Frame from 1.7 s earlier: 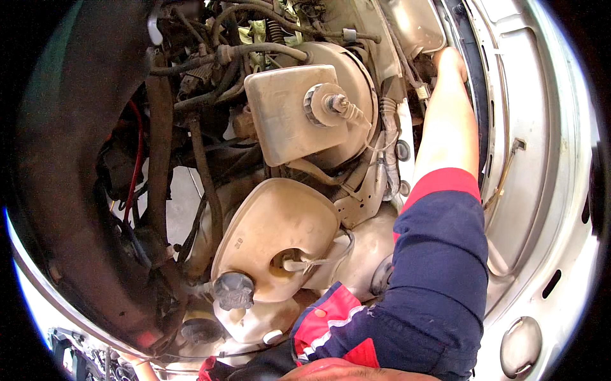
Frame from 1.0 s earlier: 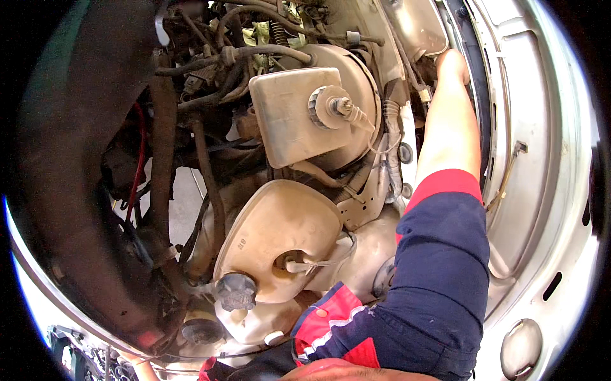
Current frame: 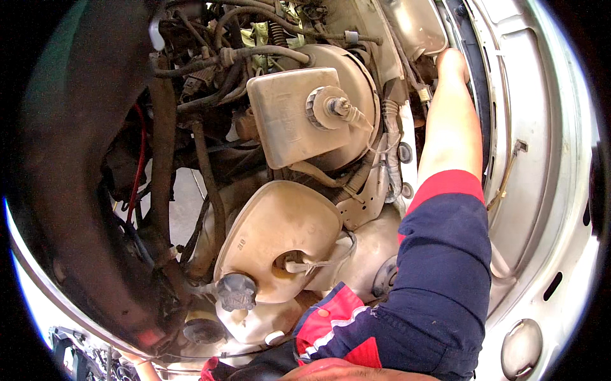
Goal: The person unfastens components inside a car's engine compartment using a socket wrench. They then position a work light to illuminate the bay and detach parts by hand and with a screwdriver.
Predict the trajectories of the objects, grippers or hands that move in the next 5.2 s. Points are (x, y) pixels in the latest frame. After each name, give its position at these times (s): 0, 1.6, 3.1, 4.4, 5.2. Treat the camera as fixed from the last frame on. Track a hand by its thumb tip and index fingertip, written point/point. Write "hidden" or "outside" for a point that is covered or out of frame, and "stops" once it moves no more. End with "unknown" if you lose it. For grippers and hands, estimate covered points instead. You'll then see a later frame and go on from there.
left hand: (115, 336)/(113, 329) (124, 334)/(115, 329) stops
right hand: (439, 69)/(440, 71) (438, 60)/(439, 58) (436, 58)/(441, 58) unknown

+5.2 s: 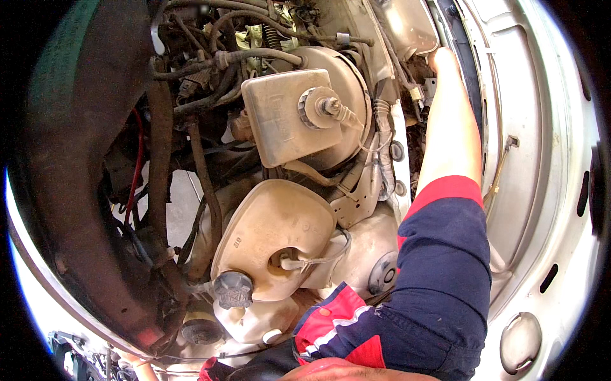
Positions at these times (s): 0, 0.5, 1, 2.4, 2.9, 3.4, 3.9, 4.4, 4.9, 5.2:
right hand: (435, 59)/(438, 57) (436, 67)/(438, 69) (431, 66)/(433, 73) (450, 72)/(447, 70) (452, 76)/(451, 72) (452, 77)/(451, 76) (434, 76)/(435, 75) (431, 66)/(434, 65) (426, 66)/(429, 67) (425, 94)/(424, 92)

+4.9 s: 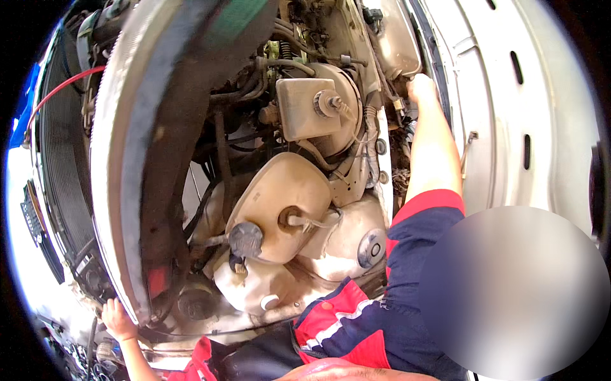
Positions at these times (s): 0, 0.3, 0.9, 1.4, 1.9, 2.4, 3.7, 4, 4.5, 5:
ratchet socket wrench with black handle: hidden (126, 300) (122, 297) outside outside outside hidden hidden hidden hidden
small rusty metal fasteners: hidden (401, 104) (295, 379) outside outside outside hidden hidden hidden hidden
left hand: (121, 306)/(117, 302) (121, 296)/(119, 299) (120, 291)/(117, 295) outside outside outside unknown
right hand: (412, 86)/(415, 87) (406, 104)/(406, 104) outside/(291, 375) outside outside outside unknown

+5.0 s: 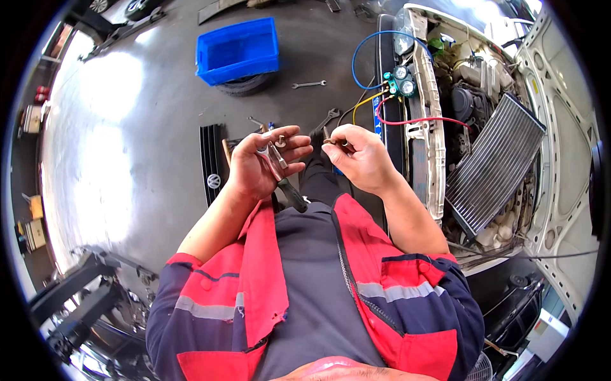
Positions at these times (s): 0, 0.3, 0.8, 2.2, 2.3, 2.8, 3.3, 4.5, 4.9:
ratchet socket wrench with black handle: (282, 179) (325, 77) outside outside outside outside outside outside outside
small rusty metal fasteners: (331, 142) (331, 51) outside outside outside outside outside hidden hidden
left hand: (267, 134)/(299, 128) (312, 42)/(339, 47) outside outside outside outside outside outside outside
right hand: (329, 148)/(333, 145) (342, 59)/(347, 54) outside outside outside outside outside outside outside

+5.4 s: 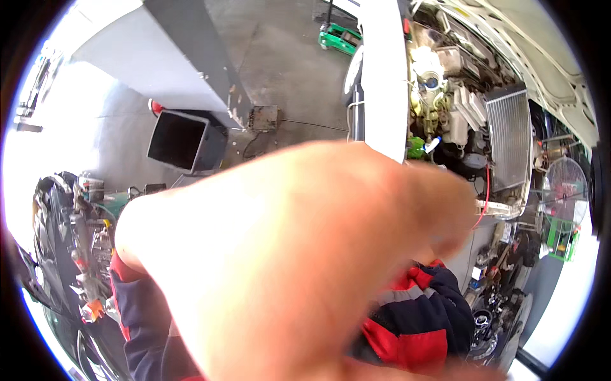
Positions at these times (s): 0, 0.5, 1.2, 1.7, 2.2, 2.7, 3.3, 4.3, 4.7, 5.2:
ratchet socket wrench with black handle: (289, 179) (387, 147) (398, 67) (411, 51) (425, 87) (409, 129) (312, 220) (108, 234) (107, 252) (104, 233)
left hand: (404, 249)/(376, 186) (493, 136)/(469, 128) (390, 68)/(386, 68) (407, 50)/(404, 49) (432, 78)/(432, 82) (411, 136)/(396, 145) (312, 229)/(300, 226) (365, 234)/(371, 230) (349, 218)/(355, 216) (383, 204)/(388, 201)
right hand: (341, 162)/(345, 157) (389, 149)/(391, 148) (411, 64)/(401, 65) (430, 67)/(407, 55) (438, 95)/(433, 81) (405, 132)/(405, 146) (311, 202)/(310, 206) (113, 239)/(114, 240) (109, 249)/(107, 247) (107, 205)/(108, 207)

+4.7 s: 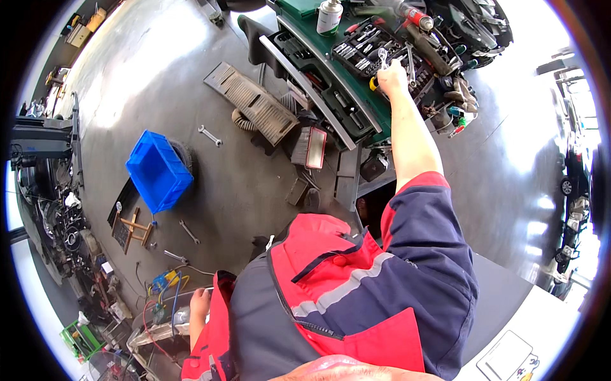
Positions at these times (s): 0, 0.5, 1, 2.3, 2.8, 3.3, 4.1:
ratchet socket wrench with black handle: (384, 65) (400, 93) hidden hidden hidden hidden hidden
left hand: (207, 292)/(206, 292) (201, 310)/(201, 311) (190, 313)/(189, 311) (270, 351)/(268, 349) (337, 359)/(340, 357) outside outside
right hand: (384, 71)/(389, 67) (416, 134)/(414, 129) (332, 298)/(336, 297) (323, 161)/(320, 156) (210, 289)/(213, 284) (240, 367)/(237, 363) (200, 366)/(194, 357)

